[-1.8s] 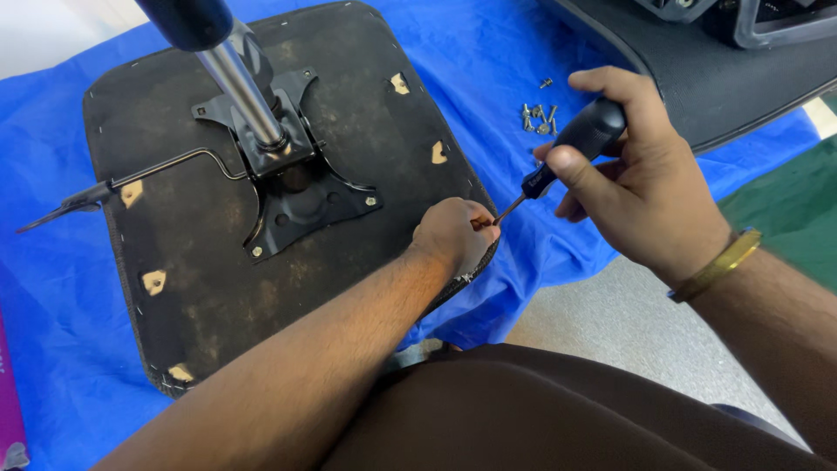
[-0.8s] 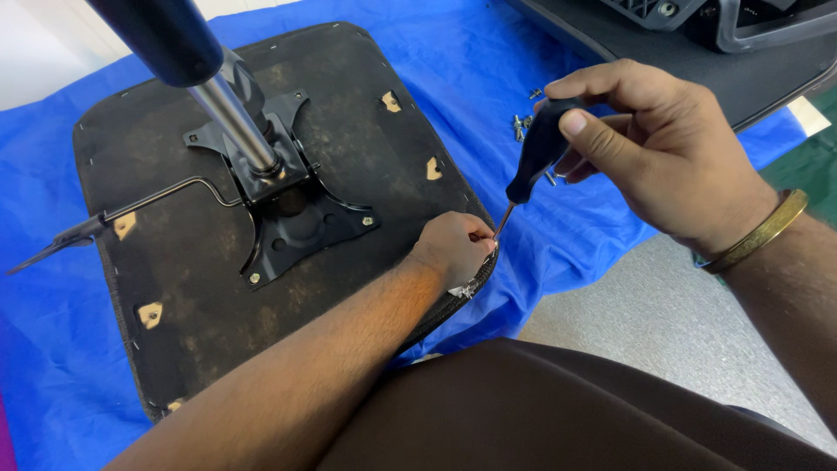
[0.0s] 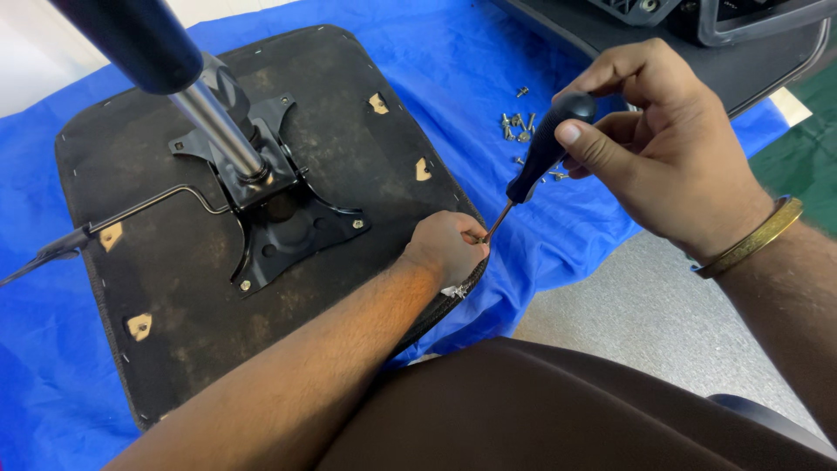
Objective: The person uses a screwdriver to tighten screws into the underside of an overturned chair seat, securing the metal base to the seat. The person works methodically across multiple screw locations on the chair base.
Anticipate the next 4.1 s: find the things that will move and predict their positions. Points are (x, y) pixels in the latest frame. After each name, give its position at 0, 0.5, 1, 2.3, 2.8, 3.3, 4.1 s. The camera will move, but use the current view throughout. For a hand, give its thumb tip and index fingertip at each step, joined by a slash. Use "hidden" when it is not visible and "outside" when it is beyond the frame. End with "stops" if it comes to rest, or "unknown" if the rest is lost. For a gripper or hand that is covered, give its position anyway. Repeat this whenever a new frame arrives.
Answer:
black-handled screwdriver: (538, 162) (535, 160) (537, 158) (527, 171) (523, 173) (528, 176) (534, 178)
right hand: (568, 130)/(580, 86) (574, 133)/(564, 96) (560, 137)/(557, 91) (565, 147)/(540, 109) (554, 160)/(554, 91) (558, 160)/(562, 85) (572, 165)/(564, 113)

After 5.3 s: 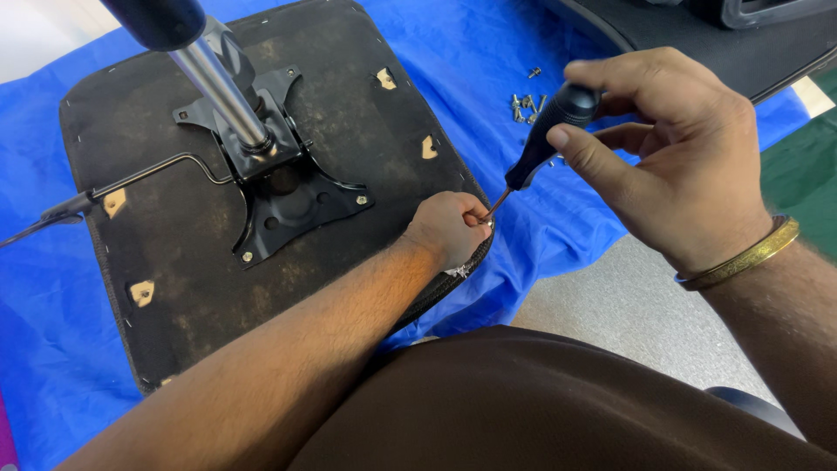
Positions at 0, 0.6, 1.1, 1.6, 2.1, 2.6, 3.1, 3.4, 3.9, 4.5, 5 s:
right hand: (554, 131)/(562, 73) (564, 138)/(562, 71) (567, 146)/(555, 77) (576, 146)/(566, 81) (571, 148)/(559, 83) (579, 121)/(574, 57) (570, 124)/(572, 76) (581, 129)/(575, 74) (565, 147)/(571, 80) (557, 153)/(550, 99) (572, 143)/(557, 102)

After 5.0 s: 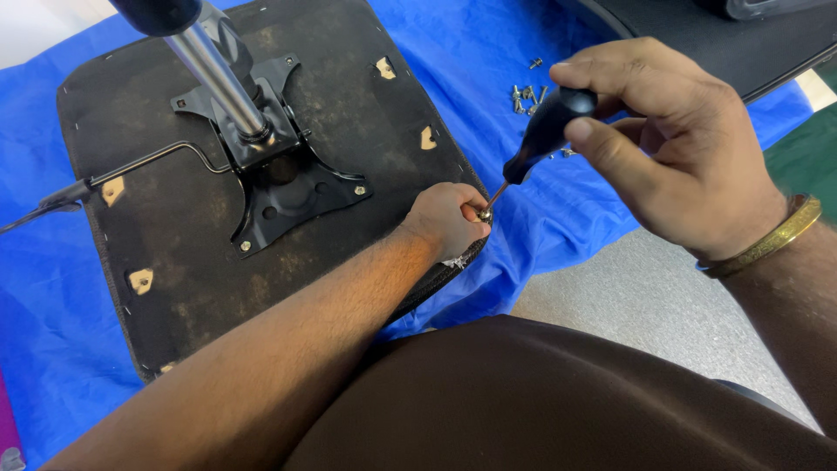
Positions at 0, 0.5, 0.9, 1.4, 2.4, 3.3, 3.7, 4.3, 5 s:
right hand: (575, 130)/(561, 86) (574, 137)/(561, 79) (560, 136)/(560, 77) (564, 117)/(560, 53) (567, 111)/(563, 55) (570, 111)/(564, 56) (571, 115)/(571, 68) (581, 113)/(575, 66) (571, 112)/(577, 69)

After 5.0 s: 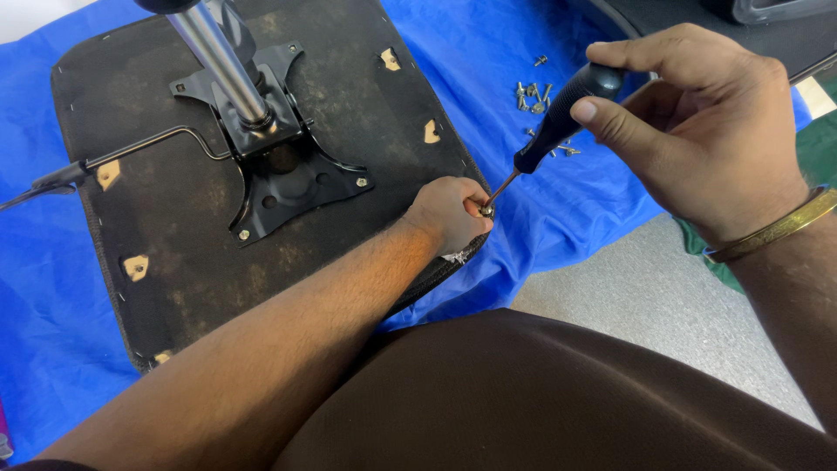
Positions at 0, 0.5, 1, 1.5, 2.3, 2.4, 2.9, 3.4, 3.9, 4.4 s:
right hand: (586, 107)/(594, 63) (587, 115)/(597, 67) (584, 111)/(599, 63) (595, 112)/(596, 52) (570, 123)/(567, 53) (563, 128)/(561, 54) (576, 119)/(568, 51) (571, 126)/(576, 61) (581, 125)/(588, 54) (575, 126)/(592, 67)

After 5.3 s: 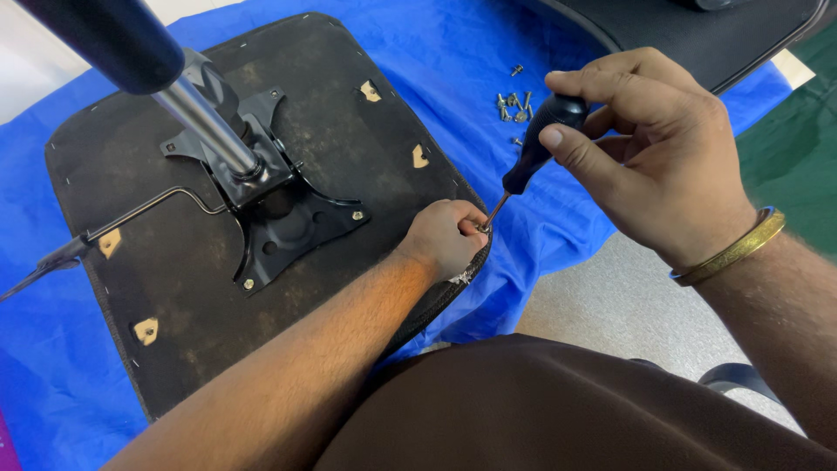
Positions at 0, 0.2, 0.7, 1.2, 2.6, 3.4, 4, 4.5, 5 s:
right hand: (547, 134)/(545, 86) (573, 142)/(562, 93) (575, 146)/(568, 90) (566, 143)/(564, 90) (566, 152)/(557, 97) (551, 154)/(549, 102) (576, 149)/(565, 100) (576, 153)/(569, 103) (571, 163)/(562, 110)

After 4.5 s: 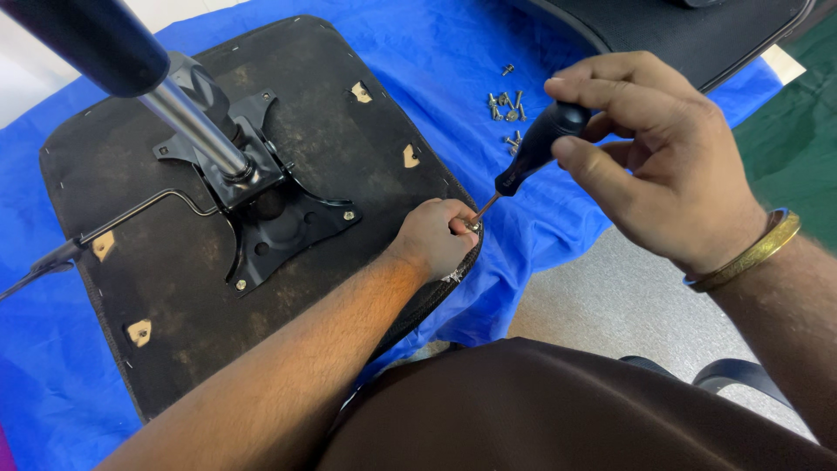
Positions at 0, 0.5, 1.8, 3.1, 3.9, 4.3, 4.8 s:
right hand: (564, 147)/(556, 98) (559, 157)/(549, 105) (545, 131)/(546, 85) (552, 147)/(543, 103) (565, 156)/(554, 111) (552, 149)/(545, 113) (566, 154)/(550, 115)

